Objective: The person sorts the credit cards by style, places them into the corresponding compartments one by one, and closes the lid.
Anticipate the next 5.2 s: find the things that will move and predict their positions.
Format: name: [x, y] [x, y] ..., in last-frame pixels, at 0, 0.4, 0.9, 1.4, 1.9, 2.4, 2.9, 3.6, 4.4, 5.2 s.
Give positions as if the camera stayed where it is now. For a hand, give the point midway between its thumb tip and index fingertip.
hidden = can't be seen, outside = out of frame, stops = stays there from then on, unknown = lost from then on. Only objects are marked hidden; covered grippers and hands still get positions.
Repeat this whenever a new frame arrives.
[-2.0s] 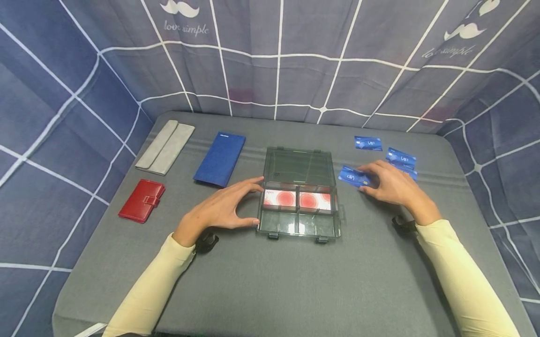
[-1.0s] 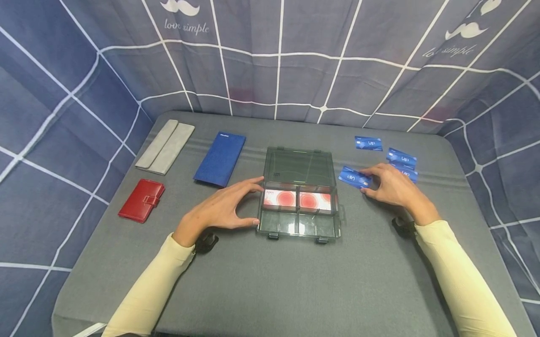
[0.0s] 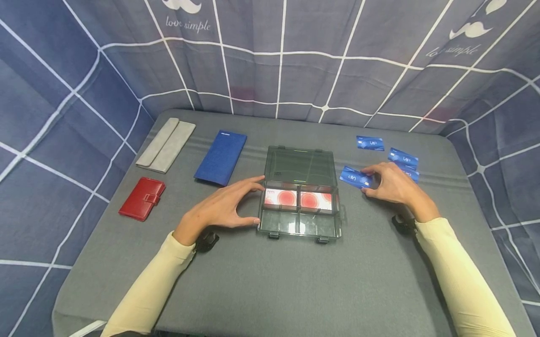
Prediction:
blue credit card: [356, 178] [357, 179] [358, 180] [359, 179] [345, 189] [330, 206] [324, 219] [317, 222] stops
right hand: [364, 182] [364, 183] [367, 184] [368, 183] [354, 193] [338, 210] [333, 222] [325, 224] [328, 222] [362, 188]

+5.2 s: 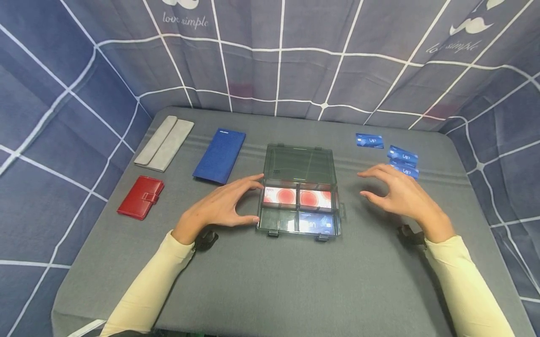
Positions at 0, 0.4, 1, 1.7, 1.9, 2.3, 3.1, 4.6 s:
blue credit card: [403, 169] [403, 169] [403, 169] [403, 171] [403, 171] [402, 171] [401, 171] [380, 177]
right hand: [361, 186] [386, 178] [406, 172] [414, 175] [414, 175] [413, 176] [411, 177] [390, 181]

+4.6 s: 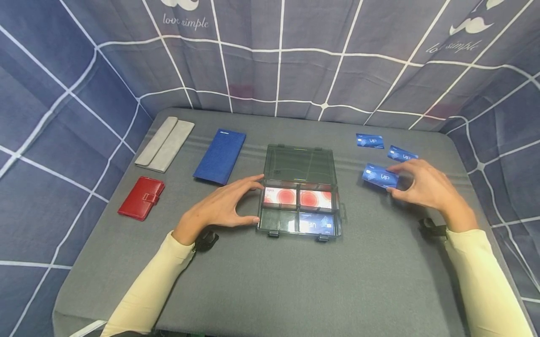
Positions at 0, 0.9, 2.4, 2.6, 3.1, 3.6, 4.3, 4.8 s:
blue credit card: [381, 177] [345, 198] [318, 221] stops
right hand: [390, 182] [355, 203] [327, 223] [325, 224] [331, 215] [351, 191] [376, 175] [391, 167]

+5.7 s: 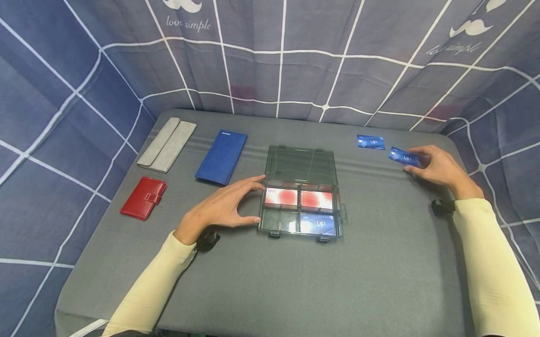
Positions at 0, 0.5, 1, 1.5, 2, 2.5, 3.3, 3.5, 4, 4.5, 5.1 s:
blue credit card: [404, 157] [405, 157] [404, 158] [404, 157] [404, 159] [405, 162] [385, 163] [373, 166] [344, 174] [326, 186] [304, 202]
right hand: [409, 161] [411, 159] [412, 161] [411, 161] [411, 163] [411, 166] [393, 167] [382, 169] [352, 177] [332, 188] [309, 204]

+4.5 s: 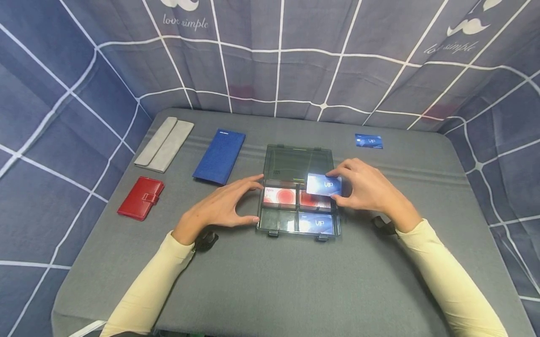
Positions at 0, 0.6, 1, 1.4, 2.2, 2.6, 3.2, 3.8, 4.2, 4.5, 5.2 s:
blue credit card: [324, 185] [303, 201] [293, 212] [285, 216] [278, 216] stops
right hand: [330, 188] [308, 203] [297, 213] [291, 217] [283, 217] [282, 218] [297, 202] [326, 175] [343, 160] [355, 152] [371, 144]

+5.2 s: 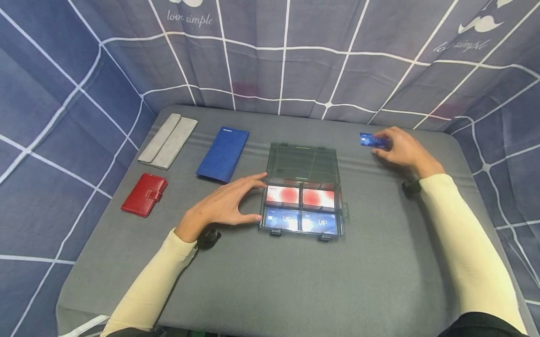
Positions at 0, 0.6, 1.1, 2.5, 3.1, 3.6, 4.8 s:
blue credit card: [374, 140] [374, 141] [374, 142] [356, 155] [333, 172] [312, 193] [284, 217]
right hand: [376, 144] [380, 141] [381, 143] [363, 157] [338, 174] [316, 195] [289, 218]

